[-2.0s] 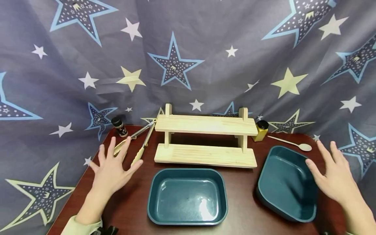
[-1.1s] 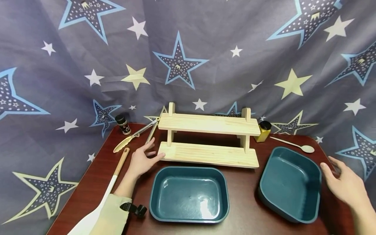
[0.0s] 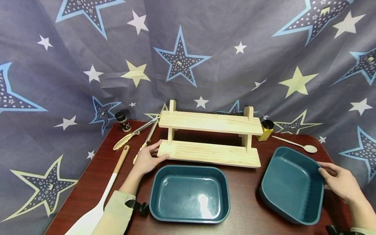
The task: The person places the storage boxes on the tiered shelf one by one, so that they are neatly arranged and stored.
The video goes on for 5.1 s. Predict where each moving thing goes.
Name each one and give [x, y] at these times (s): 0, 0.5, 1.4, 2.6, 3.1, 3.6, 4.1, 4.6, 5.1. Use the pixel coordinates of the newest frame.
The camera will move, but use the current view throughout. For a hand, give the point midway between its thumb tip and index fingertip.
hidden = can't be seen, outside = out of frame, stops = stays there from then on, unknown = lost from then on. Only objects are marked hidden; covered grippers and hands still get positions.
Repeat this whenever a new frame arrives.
teal rectangular storage box: [292, 186] [292, 191] [291, 184] [279, 142] [257, 121] [240, 115] [225, 112] [216, 113] [213, 114]
right hand: [314, 163] [314, 168] [320, 171] [313, 137] [290, 128] [269, 127] [251, 123] [242, 124] [238, 124]

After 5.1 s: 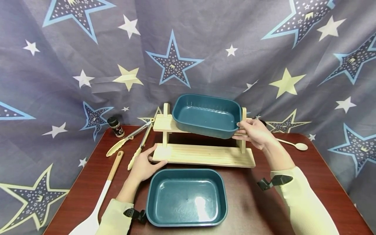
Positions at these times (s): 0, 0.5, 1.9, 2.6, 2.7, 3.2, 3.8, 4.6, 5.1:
right hand: [232, 125] [234, 122] [233, 116] [232, 115] [232, 115] stops

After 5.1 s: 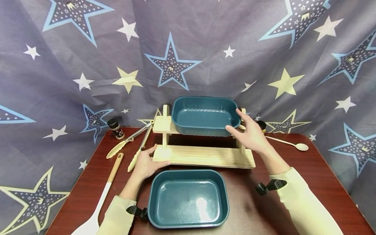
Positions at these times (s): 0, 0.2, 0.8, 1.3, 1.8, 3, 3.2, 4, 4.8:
teal rectangular storage box: [189, 198] [189, 198] [189, 198] [189, 198] [189, 198] [189, 198] [190, 198] [194, 194] [208, 168]
right hand: [228, 118] [228, 117] [231, 118] [235, 132] [225, 155] [211, 179] [211, 179] [218, 176] [235, 158]

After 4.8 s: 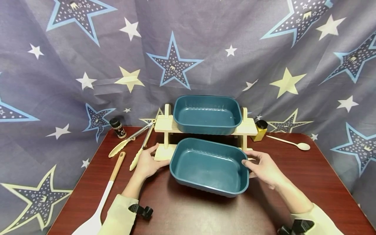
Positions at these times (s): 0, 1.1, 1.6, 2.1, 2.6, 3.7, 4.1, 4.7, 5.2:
teal rectangular storage box: [209, 167] [208, 155] [207, 154] [207, 154] [207, 153] stops
right hand: [236, 157] [233, 145] [233, 143] [233, 145] [233, 142] [232, 143] stops

